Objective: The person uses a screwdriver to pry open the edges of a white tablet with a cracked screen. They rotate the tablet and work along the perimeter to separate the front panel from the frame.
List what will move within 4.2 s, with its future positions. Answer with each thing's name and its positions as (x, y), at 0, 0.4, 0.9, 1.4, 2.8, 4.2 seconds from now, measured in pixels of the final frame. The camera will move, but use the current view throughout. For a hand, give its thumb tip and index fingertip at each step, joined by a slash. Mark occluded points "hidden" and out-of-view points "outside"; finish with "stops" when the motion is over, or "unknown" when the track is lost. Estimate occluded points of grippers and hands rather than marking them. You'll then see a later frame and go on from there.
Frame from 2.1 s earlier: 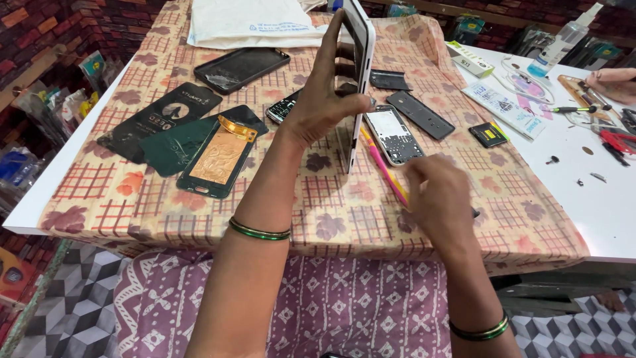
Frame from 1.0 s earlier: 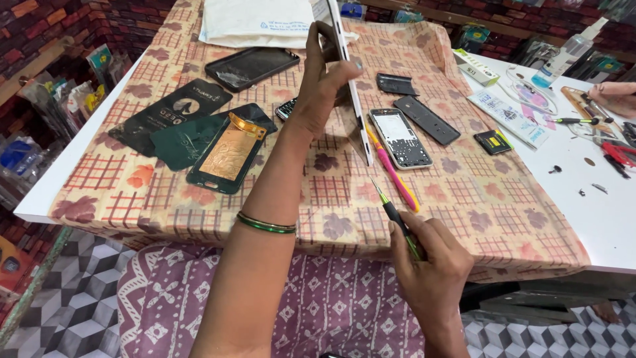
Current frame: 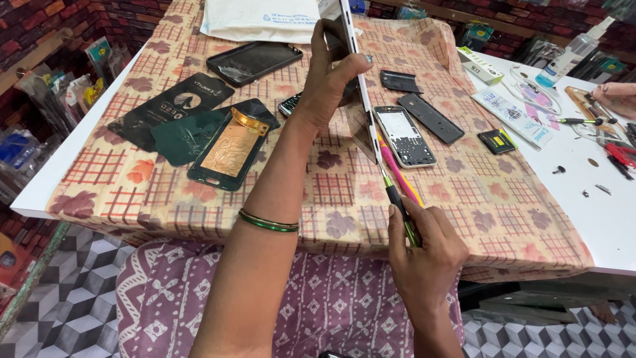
white tablet with cracked screen: (356, 75) (366, 77) (385, 85) stops
black and green screwdriver: (399, 207) (399, 209) (388, 216) (405, 202) (406, 192) (458, 183)
left hand: (365, 70)/(322, 17) (385, 86)/(338, 12) (405, 114)/(367, 11) (407, 123)/(371, 16) (408, 131)/(377, 17) (399, 128)/(387, 18)
right hand: (396, 208)/(406, 197) (395, 215)/(407, 209) (385, 222)/(395, 216) (403, 206)/(412, 199) (399, 192)/(406, 172) (447, 183)/(451, 170)

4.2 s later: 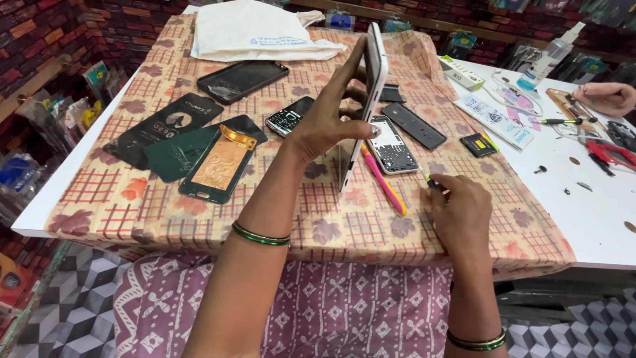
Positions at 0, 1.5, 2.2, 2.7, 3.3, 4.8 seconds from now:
white tablet with cracked screen: (365, 102) (391, 128) (381, 174) (371, 182) (368, 183) (377, 173)
black and green screwdriver: (438, 188) (471, 213) stops
left hand: (376, 139)/(360, 39) (383, 178)/(392, 71) (369, 200)/(408, 127) (324, 225)/(315, 147) (320, 212)/(306, 155) (325, 156)/(328, 141)
right hand: (429, 188)/(432, 176) (420, 144)/(441, 85) (424, 201)/(431, 177) (419, 225)/(419, 194) (354, 215)/(354, 194) (363, 203)/(362, 176)

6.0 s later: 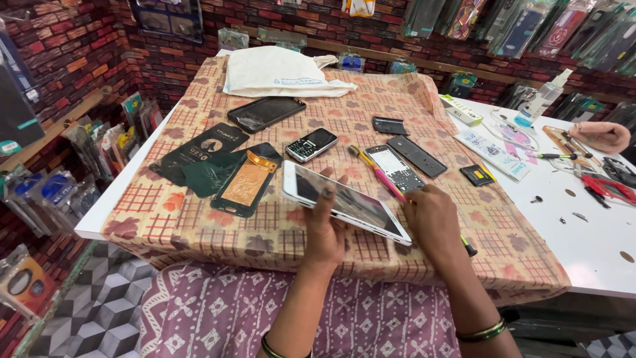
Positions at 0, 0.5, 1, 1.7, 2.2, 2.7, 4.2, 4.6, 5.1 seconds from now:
white tablet with cracked screen: (345, 203) (353, 198) (365, 203) (380, 206) (386, 208) (382, 211) (373, 213) (377, 208) (379, 211)
left hand: (331, 193)/(325, 171) (377, 218)/(342, 174) (392, 237)/(359, 176) (393, 235)/(345, 172) (403, 241)/(351, 173) (402, 249)/(349, 174) (407, 247)/(352, 175) (405, 233)/(344, 179) (411, 242)/(344, 174)
right hand: (404, 201)/(406, 196) (382, 228)/(375, 214) (396, 239)/(381, 227) (406, 236)/(397, 215) (417, 237)/(404, 219) (417, 247)/(401, 223) (381, 218)/(369, 204) (462, 216)/(468, 210) (452, 252)/(455, 240)

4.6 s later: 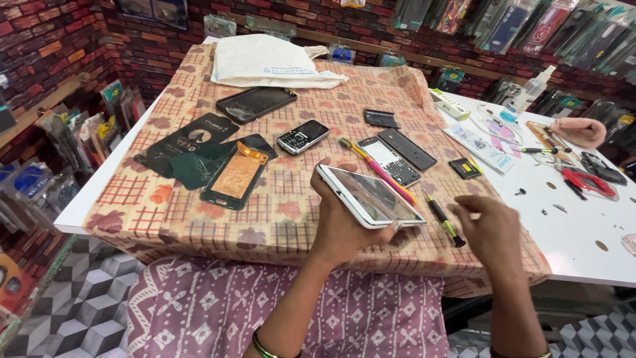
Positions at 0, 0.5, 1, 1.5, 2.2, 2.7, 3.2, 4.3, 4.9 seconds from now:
white tablet with cracked screen: (370, 197) (372, 200) (377, 202) (380, 202) (382, 201) (381, 203) (381, 205) (374, 198) (374, 199)
black and green screwdriver: (443, 218) (445, 234) (407, 273) (389, 269) (386, 265) (401, 281) (376, 270) (435, 260) (410, 261)
left hand: (397, 222)/(337, 168) (403, 231)/(337, 163) (406, 235)/(338, 163) (405, 233)/(351, 173) (409, 230)/(348, 178) (405, 232)/(351, 177) (399, 228)/(353, 180) (381, 214)/(354, 176) (379, 213)/(358, 179)
right hand: (451, 206)/(457, 200) (442, 240)/(445, 228) (407, 279)/(410, 254) (387, 275)/(394, 251) (385, 271)/(389, 251) (402, 270)/(402, 266) (378, 269)/(383, 266) (427, 254)/(437, 242) (400, 257)/(410, 241)

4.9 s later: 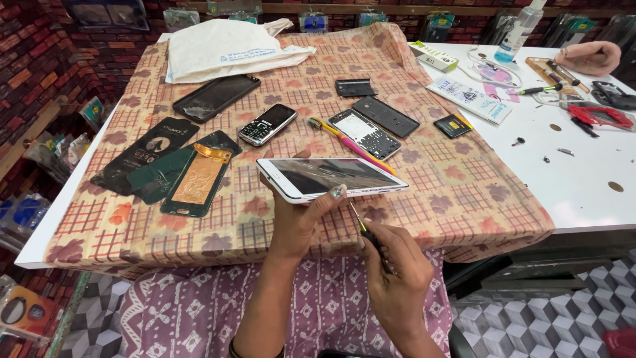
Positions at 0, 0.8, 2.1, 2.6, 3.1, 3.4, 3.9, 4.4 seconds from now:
black and green screwdriver: (374, 242) (352, 240) (355, 240) (357, 228) (355, 231) (354, 243) (342, 256) (334, 252)
left hand: (335, 194)/(313, 158) (330, 203)/(309, 159) (311, 188)/(299, 158) (319, 196)/(296, 156) (327, 201)/(298, 154) (328, 202)/(290, 152) (325, 198)/(295, 153) (323, 193)/(307, 162)
right hand: (362, 239)/(370, 221) (347, 240)/(351, 221) (350, 236)/(349, 218) (361, 243)/(352, 218) (362, 245)/(353, 218) (351, 246)/(351, 226) (344, 242)/(339, 225) (335, 238)/(334, 221)

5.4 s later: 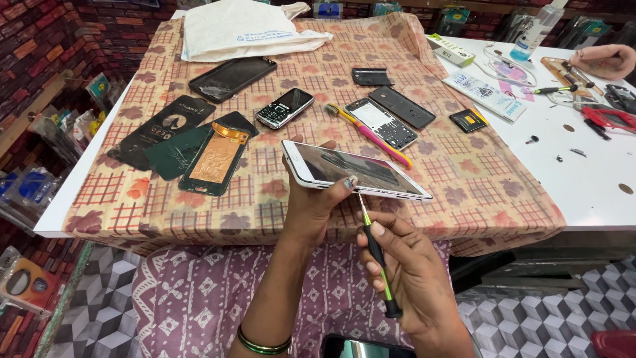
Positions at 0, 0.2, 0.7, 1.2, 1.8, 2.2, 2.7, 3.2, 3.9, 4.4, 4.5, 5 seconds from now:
black and green screwdriver: (376, 251) (380, 249) (357, 243) (362, 242) (367, 241) (403, 218) (425, 215) (455, 209) (427, 176) (453, 170) (455, 176) (399, 194)
left hand: (348, 183)/(314, 143) (352, 182)/(319, 141) (346, 183)/(326, 145) (345, 182)/(307, 141) (348, 180)/(320, 147) (346, 173)/(314, 143) (350, 203)/(289, 150) (313, 202)/(311, 176) (292, 194)/(311, 158) (298, 202)/(317, 165) (297, 197)/(313, 162) (291, 188)/(301, 157)
right hand: (379, 226)/(365, 216) (384, 224)/(367, 216) (360, 223)/(358, 210) (367, 222)/(360, 211) (365, 231)/(365, 215) (389, 194)/(396, 178) (408, 188)/(404, 179) (472, 193)/(448, 185) (437, 146)/(429, 141) (440, 153)/(424, 149) (441, 159)/(419, 158) (377, 191)/(391, 182)

